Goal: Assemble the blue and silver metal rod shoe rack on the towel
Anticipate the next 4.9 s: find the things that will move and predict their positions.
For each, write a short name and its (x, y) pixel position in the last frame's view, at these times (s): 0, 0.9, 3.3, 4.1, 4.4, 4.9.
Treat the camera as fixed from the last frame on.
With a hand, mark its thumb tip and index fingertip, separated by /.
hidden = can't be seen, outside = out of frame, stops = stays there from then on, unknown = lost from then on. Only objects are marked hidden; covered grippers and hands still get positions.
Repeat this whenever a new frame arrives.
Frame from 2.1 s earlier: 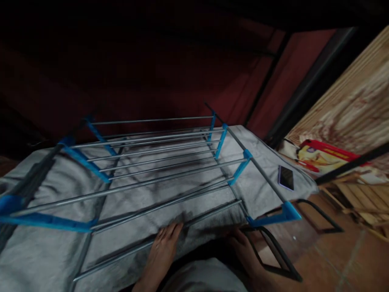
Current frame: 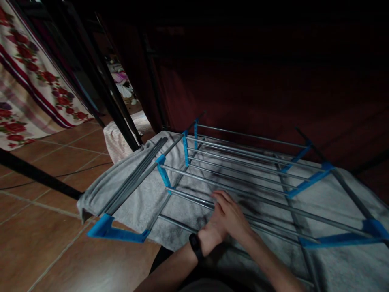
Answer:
left hand: (231, 214)/(242, 209) (161, 201)/(161, 198) (159, 174)/(173, 179) (163, 175)/(174, 180) (166, 175)/(175, 181) (171, 195)/(172, 193)
right hand: (218, 204)/(209, 197) (170, 192)/(170, 187) (171, 190)/(172, 189) (171, 191)/(172, 190) (171, 189)/(171, 189) (224, 223)/(216, 218)

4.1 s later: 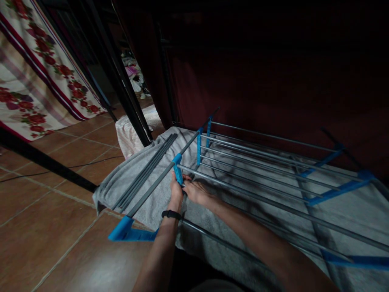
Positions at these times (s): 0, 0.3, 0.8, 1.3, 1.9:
blue and silver shoe rack frame: (246, 178) (247, 179) (253, 183) (241, 175) (244, 174)
silver metal rod: (246, 213) (247, 213) (246, 215) (236, 206) (235, 206)
left hand: (175, 172)/(186, 179) (178, 173)/(187, 179) (184, 194)/(185, 191) (260, 229)/(267, 224) (268, 229)/(271, 227)
right hand: (183, 190)/(184, 188) (183, 188)/(182, 187) (241, 228)/(232, 221) (334, 266)/(342, 260) (330, 263)/(325, 247)

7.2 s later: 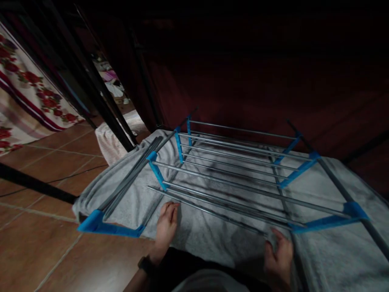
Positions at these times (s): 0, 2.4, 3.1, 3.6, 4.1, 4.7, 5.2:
silver metal rod: (202, 208) (203, 209) (196, 210) (210, 219) (225, 209) (228, 201) (228, 202)
left hand: (177, 209)/(181, 206) (198, 224)/(209, 216) (202, 216)/(210, 213) (217, 225)/(222, 220) (236, 214)/(240, 207) (242, 207)/(247, 201) (239, 207)/(247, 201)

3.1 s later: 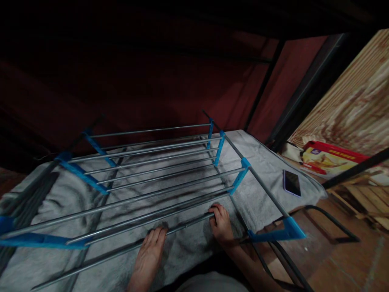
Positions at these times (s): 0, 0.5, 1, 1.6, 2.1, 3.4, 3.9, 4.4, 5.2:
silver metal rod: (143, 243) (160, 242) (168, 223) (168, 214) (169, 214) (170, 214) (172, 217) (170, 217) (167, 214)
left hand: (156, 242)/(166, 231) (172, 241)/(176, 231) (183, 218)/(186, 207) (186, 208)/(190, 198) (184, 209)/(190, 199) (181, 210)/(190, 195) (184, 212)/(186, 208) (187, 212)/(188, 201) (24, 279)/(31, 271)
right hand: (215, 219)/(209, 212) (221, 213)/(221, 203) (240, 193)/(244, 184) (238, 187)/(239, 175) (239, 187)/(238, 175) unknown

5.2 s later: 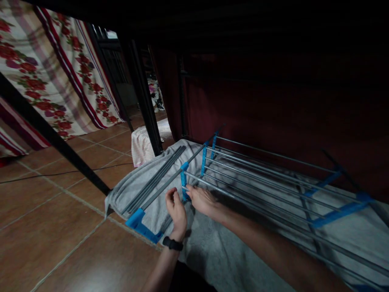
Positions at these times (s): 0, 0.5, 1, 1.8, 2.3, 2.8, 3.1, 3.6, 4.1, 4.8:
silver metal rod: (246, 225) (248, 222) (246, 218) (246, 215) (247, 216) stops
left hand: (176, 193)/(177, 190) (180, 173)/(184, 180) (184, 176)/(185, 177) (178, 174)/(183, 174) (178, 173)/(184, 176) (178, 172)/(184, 178) (178, 172)/(185, 178) (185, 186)/(187, 183) (189, 189)/(185, 179) (185, 190)/(182, 177)
right hand: (189, 193)/(187, 192) (186, 191)/(186, 190) (186, 189)/(184, 185) (188, 186)/(184, 184) (190, 187)/(186, 186) (190, 187)/(186, 187) (190, 187)/(186, 185) (194, 189)/(191, 186) stops

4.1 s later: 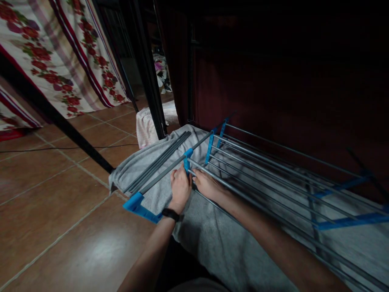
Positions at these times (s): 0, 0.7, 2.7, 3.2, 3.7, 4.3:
left hand: (190, 176)/(187, 165) (186, 177)/(183, 163) (182, 158)/(187, 163) (183, 158)/(187, 163) (184, 158)/(186, 163) (187, 157)/(188, 164)
right hand: (194, 178)/(190, 173) (192, 174)/(190, 175) (190, 174)/(188, 174) (190, 174)/(188, 173) (189, 174)/(188, 170) (200, 180)/(200, 180)

